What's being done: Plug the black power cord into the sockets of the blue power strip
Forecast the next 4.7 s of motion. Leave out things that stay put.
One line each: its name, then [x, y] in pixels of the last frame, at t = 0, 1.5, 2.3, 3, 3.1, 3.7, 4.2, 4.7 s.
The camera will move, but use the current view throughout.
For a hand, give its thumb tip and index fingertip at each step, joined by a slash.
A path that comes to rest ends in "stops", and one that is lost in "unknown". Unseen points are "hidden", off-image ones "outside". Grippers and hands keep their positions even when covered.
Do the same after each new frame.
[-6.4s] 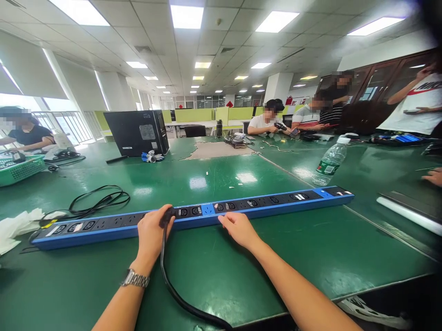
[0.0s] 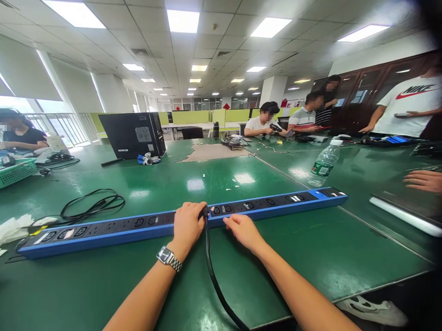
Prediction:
thick black power cord with plug: [210, 268] [270, 255] [270, 254] [239, 260] [227, 264] [156, 279] [160, 279] [176, 273]
left hand: [204, 214]/[208, 205] [214, 221]/[210, 206] [209, 222]/[211, 215] [208, 222]/[208, 203] [190, 217]/[192, 204] [163, 219]/[165, 209] [168, 221]/[166, 209] [189, 210]/[187, 201]
right hand: [224, 218]/[229, 230] [242, 202]/[244, 211] [243, 202]/[247, 212] [211, 210]/[223, 229] [209, 210]/[222, 230] [230, 211]/[234, 224] [224, 219]/[232, 231] [224, 219]/[232, 231]

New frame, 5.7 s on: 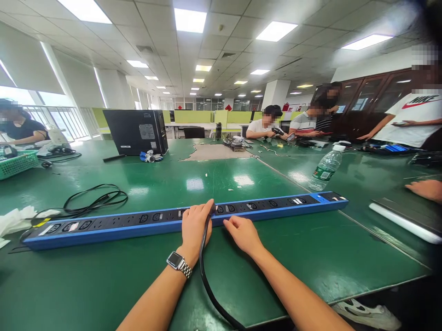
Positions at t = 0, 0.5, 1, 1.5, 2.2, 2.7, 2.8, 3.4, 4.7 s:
thick black power cord with plug: [202, 268] [199, 267] [220, 265] [220, 265] [253, 245] [275, 250] [275, 252] [270, 253] [162, 271]
left hand: [209, 215]/[214, 201] [205, 211]/[205, 203] [209, 214]/[210, 202] [208, 219]/[209, 201] [209, 220]/[203, 197] [209, 219]/[206, 202] [209, 219]/[206, 202] [209, 220]/[206, 202] [171, 211]/[171, 202]
right hand: [225, 220]/[232, 232] [225, 220]/[232, 233] [224, 221]/[231, 233] [223, 220]/[229, 233] [241, 182]/[239, 196] [246, 201]/[251, 213] [245, 202]/[250, 214] [244, 202]/[245, 214] [220, 215]/[223, 230]

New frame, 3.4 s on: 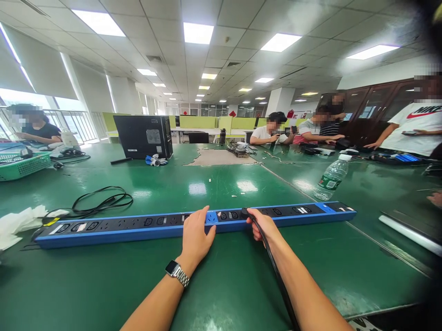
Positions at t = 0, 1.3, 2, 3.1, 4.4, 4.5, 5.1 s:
thick black power cord with plug: [274, 263] [164, 275] [164, 269] [215, 269] [287, 258] [288, 259] [272, 259]
left hand: [212, 225]/[209, 208] [175, 215]/[175, 206] [177, 221]/[176, 207] [210, 217]/[212, 210] [215, 219]/[214, 207] [215, 219]/[214, 208] [213, 221]/[215, 211]
right hand: [248, 208]/[248, 221] [223, 221]/[226, 237] [219, 226]/[224, 240] [230, 210]/[225, 225] [256, 204]/[260, 215] [256, 206]/[261, 217] [247, 209]/[249, 221]

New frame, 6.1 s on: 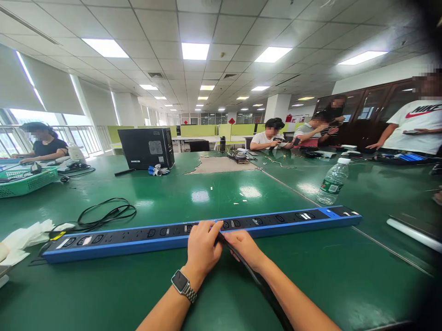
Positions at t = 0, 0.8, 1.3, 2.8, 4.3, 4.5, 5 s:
thick black power cord with plug: [250, 270] [170, 284] [169, 280] [223, 277] [281, 269] [281, 270] [283, 276]
left hand: [216, 233]/[221, 222] [180, 227]/[182, 215] [180, 229]/[183, 218] [215, 228]/[219, 216] [222, 233]/[220, 215] [222, 233]/[220, 216] [219, 233]/[218, 218]
right hand: [226, 232]/[234, 251] [222, 232]/[231, 251] [219, 235]/[229, 252] [220, 238]/[231, 250] [250, 214]/[256, 225] [250, 214]/[255, 225] [250, 217]/[252, 228]

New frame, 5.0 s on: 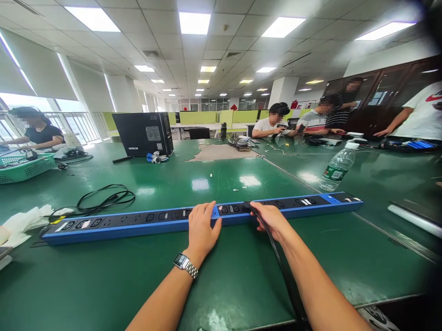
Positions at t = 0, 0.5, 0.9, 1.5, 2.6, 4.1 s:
thick black power cord with plug: [279, 257] [278, 255] [257, 255] [224, 265] [187, 267] [197, 268]
left hand: [217, 218]/[216, 203] [219, 219]/[216, 201] [219, 217]/[223, 203] [210, 213]/[213, 201] [186, 202]/[183, 195] [205, 208]/[203, 202]
right hand: [249, 202]/[251, 213] [253, 198]/[252, 211] [231, 208]/[232, 227] [227, 213]/[232, 229] [225, 217]/[229, 230] [222, 218]/[228, 231]

